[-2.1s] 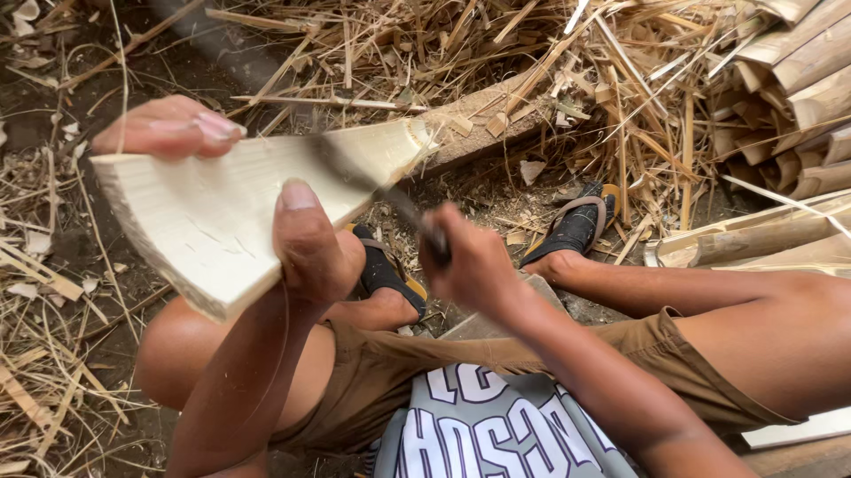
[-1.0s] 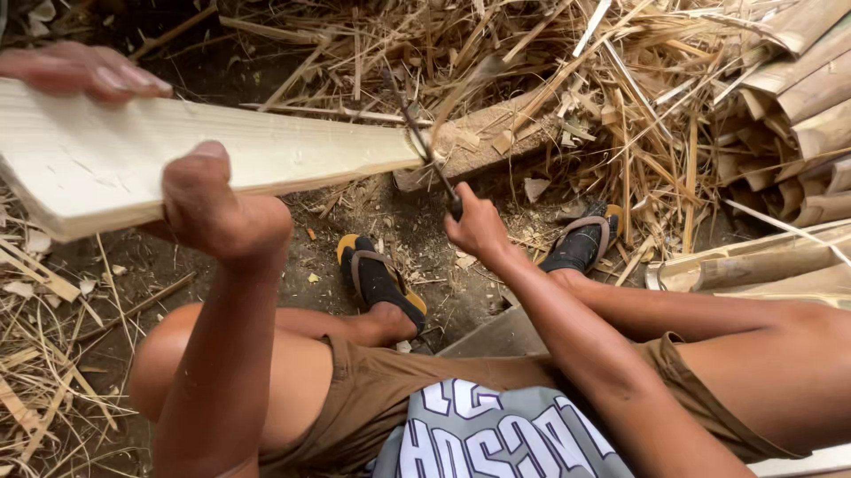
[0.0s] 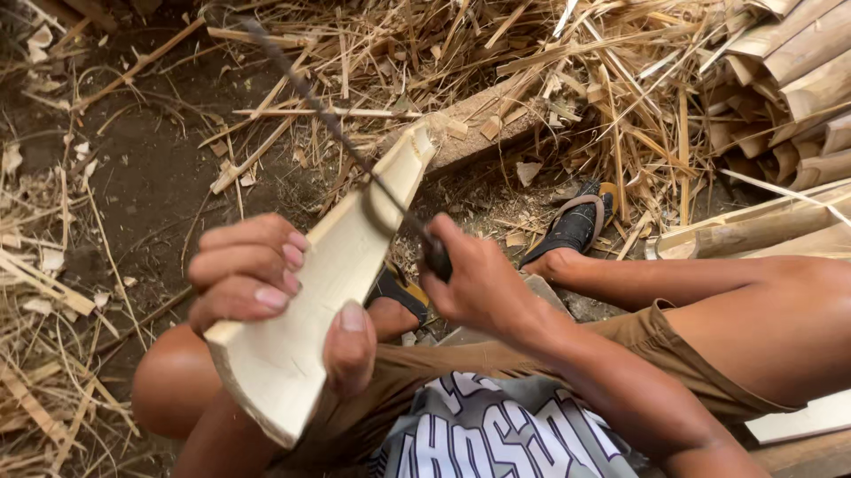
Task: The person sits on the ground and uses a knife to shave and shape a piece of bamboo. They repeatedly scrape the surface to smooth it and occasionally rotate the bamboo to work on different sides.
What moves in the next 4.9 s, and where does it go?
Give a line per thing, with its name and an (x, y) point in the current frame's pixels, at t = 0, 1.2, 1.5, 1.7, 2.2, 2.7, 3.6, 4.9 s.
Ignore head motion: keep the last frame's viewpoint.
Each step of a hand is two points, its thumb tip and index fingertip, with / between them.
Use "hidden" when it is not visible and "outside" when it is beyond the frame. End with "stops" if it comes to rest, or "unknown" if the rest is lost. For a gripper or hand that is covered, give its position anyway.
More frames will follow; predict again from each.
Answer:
long knife with dark handle: (359, 162) (371, 202) (391, 153) (289, 177) (430, 151) (449, 179) (425, 168) (374, 190)
split bamboo piece: (332, 259) (269, 226) (237, 206) (248, 210) (238, 182) (182, 161) (199, 203) (212, 195)
left hand: (348, 307)/(276, 305) (262, 250)/(184, 228) (224, 226)/(125, 206) (252, 240)/(152, 213) (218, 216)/(54, 190) (60, 155)/(92, 88) (104, 225)/(180, 187) (83, 213)/(154, 160)
right hand: (423, 268)/(430, 245) (417, 237)/(415, 219) (423, 206)/(429, 189) (404, 232)/(406, 218) (456, 204)/(464, 189) (461, 228)/(467, 207) (449, 225)/(455, 207) (416, 247)/(412, 221)

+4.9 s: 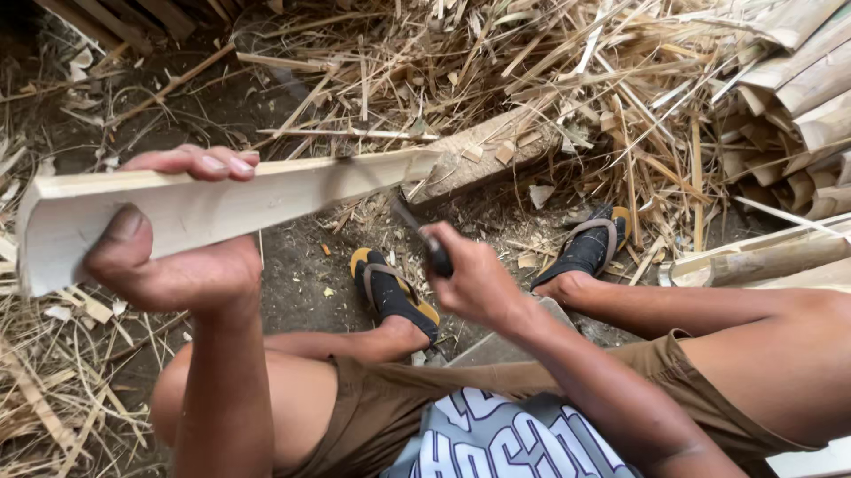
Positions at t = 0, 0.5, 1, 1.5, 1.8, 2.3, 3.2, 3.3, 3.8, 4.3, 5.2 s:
long knife with dark handle: (392, 199) (372, 184) (379, 179) (470, 173) (384, 164) (463, 198) (425, 188) (414, 193) (370, 171) (423, 166) (515, 189)
split bamboo piece: (239, 202) (233, 182) (240, 173) (231, 164) (226, 164) (215, 157) (202, 143) (207, 144) (220, 160) (224, 121) (333, 105)
left hand: (120, 216)/(187, 167) (73, 194)/(136, 153) (60, 181)/(150, 168) (49, 182)/(134, 159) (55, 180)/(118, 142) (209, 133)/(116, 103) (182, 116)/(117, 104) (185, 121)/(120, 101) (233, 106)/(125, 125) (195, 79)/(38, 100) (364, 104)/(329, 83)
right hand: (432, 257)/(428, 231) (440, 243)/(434, 220) (455, 248)/(444, 223) (490, 217)/(490, 199) (451, 237)/(448, 217) (481, 252)/(486, 236) (458, 247)/(459, 230) (450, 256)/(449, 238) (433, 276)/(432, 250) (446, 234)/(451, 220) (495, 223)/(508, 218)

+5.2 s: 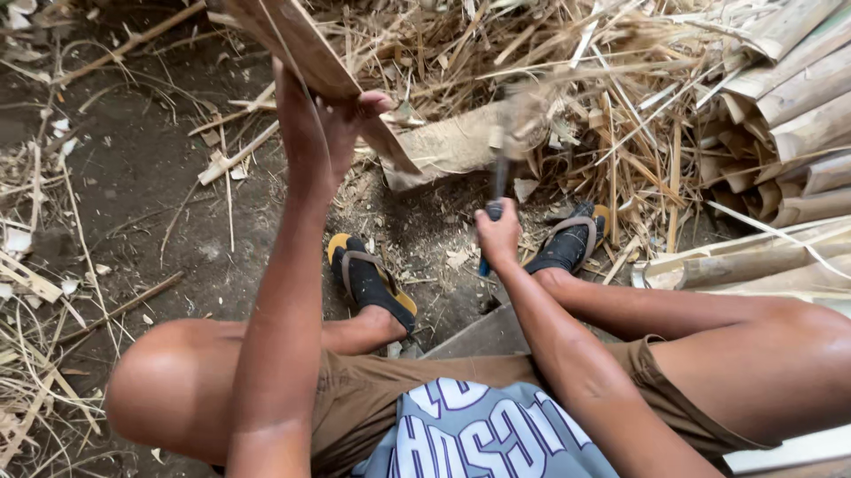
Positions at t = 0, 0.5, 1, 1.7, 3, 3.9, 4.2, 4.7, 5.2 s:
long knife with dark handle: (500, 179) (452, 171) (449, 99) (521, 62) (431, 155) (433, 164) (425, 176) (455, 174) (439, 178)
split bamboo piece: (326, 73) (263, 90) (255, 113) (248, 118) (243, 113) (333, 194) (238, 102) (197, 125) (190, 126)
left hand: (360, 76)/(322, 48) (301, 73)/(300, 60) (312, 97)/(306, 92) (328, 106)/(319, 96) (318, 109)/(286, 86) (383, 183)/(382, 152) (227, 48)/(206, 17) (262, 119)/(213, 80) (225, 104)/(186, 57)
right hand: (478, 212)/(491, 208) (452, 223)/(464, 212) (443, 163)/(457, 155) (466, 136)/(470, 136) (440, 205)/(444, 204) (436, 229)/(444, 227) (442, 229)/(451, 225) (459, 224)/(467, 218) (452, 234)/(463, 231)

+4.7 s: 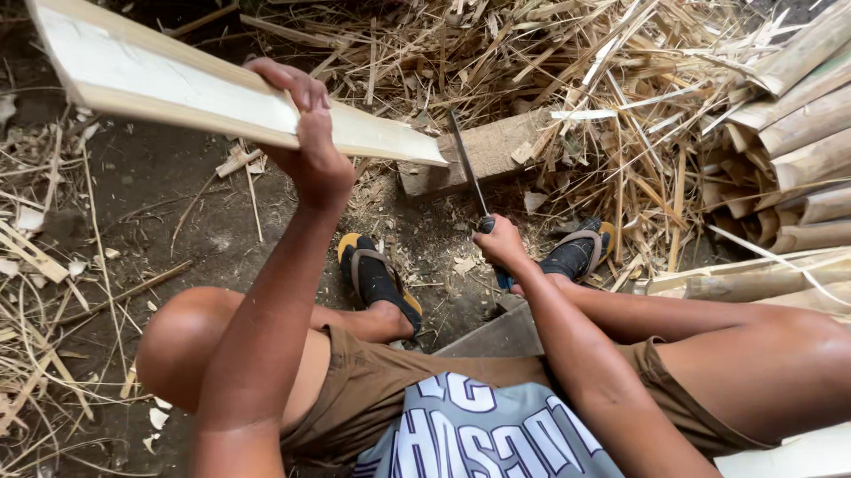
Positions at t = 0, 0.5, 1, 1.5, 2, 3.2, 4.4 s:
long knife with dark handle: (473, 186) (459, 189) (401, 173) (404, 195) (374, 173) (416, 181) (428, 169)
split bamboo piece: (266, 113) (266, 110) (288, 171) (278, 167) (282, 164) (283, 155) (289, 165)
left hand: (319, 112)/(285, 75) (296, 93)/(271, 52) (321, 151)/(284, 125) (331, 147)/(292, 130) (336, 157)/(292, 129) (299, 151)/(256, 115) (245, 177)/(192, 140)
right hand: (476, 233)/(483, 229) (469, 242)/(479, 240) (428, 255)/(436, 244) (439, 263)/(443, 252) (443, 242)/(446, 223) (451, 224)/(455, 216) (449, 215)/(455, 206)

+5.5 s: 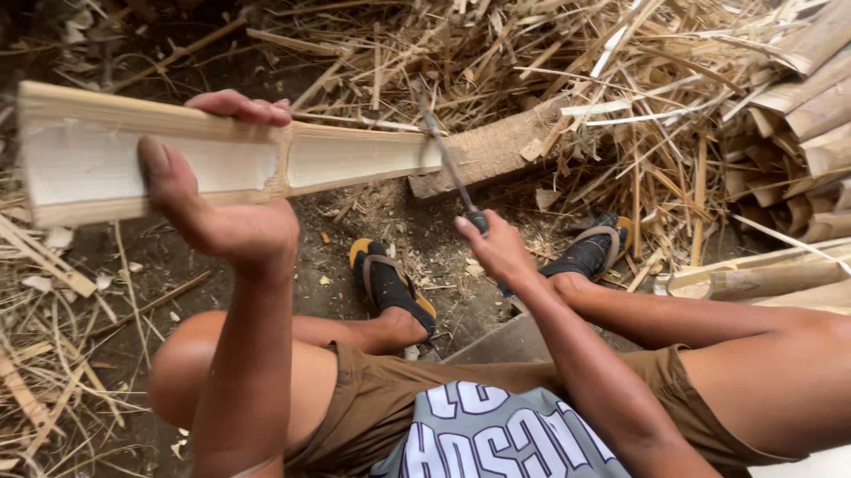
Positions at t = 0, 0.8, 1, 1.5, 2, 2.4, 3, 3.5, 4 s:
long knife with dark handle: (453, 173) (462, 166) (434, 172) (436, 181) (390, 151) (440, 170) (411, 176) (395, 158) (437, 172)
split bamboo piece: (259, 157) (247, 160) (250, 171) (259, 160) (247, 138) (237, 112) (244, 91) (271, 83) (270, 83)
left hand: (151, 155)/(218, 107) (176, 157)/(201, 115) (223, 182)/(256, 142) (205, 176)/(241, 141) (177, 140)/(186, 92) (283, 121)/(183, 67) (259, 87)/(163, 31) (295, 84)/(137, 39) (244, 66)/(92, 51)
right hand: (461, 222)/(475, 232) (472, 195)/(486, 201) (466, 232)/(473, 236) (469, 235)/(482, 246) (444, 228)/(452, 224) (458, 214)/(471, 231) (455, 240)/(461, 243) (442, 256)/(444, 252) (452, 221)/(458, 237)

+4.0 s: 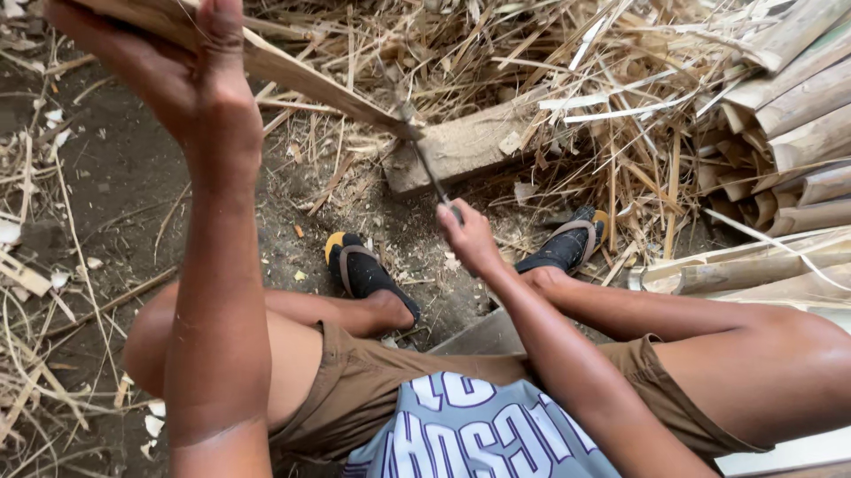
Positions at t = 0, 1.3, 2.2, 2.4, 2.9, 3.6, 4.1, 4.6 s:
long knife with dark handle: (425, 162) (445, 135) (437, 96) (540, 41) (508, 58) (431, 130) stops
split bamboo piece: (259, 60) (253, 102) (253, 91) (251, 92) (255, 85) (244, 83) (242, 77) (265, 78)
left hand: (232, 40)/(69, 15) (304, 82)/(294, 77) (309, 76)/(298, 67) (316, 76)/(302, 64) (320, 73)/(307, 60) (317, 76)/(305, 64) (316, 76)/(299, 61) (343, 91)/(326, 79)
right hand: (440, 211)/(446, 227) (450, 201)/(461, 192) (440, 164)/(448, 160) (474, 116)/(481, 121) (464, 132)/(473, 136) (446, 191)/(447, 186) (445, 195)/(448, 192) (451, 186)/(458, 177)

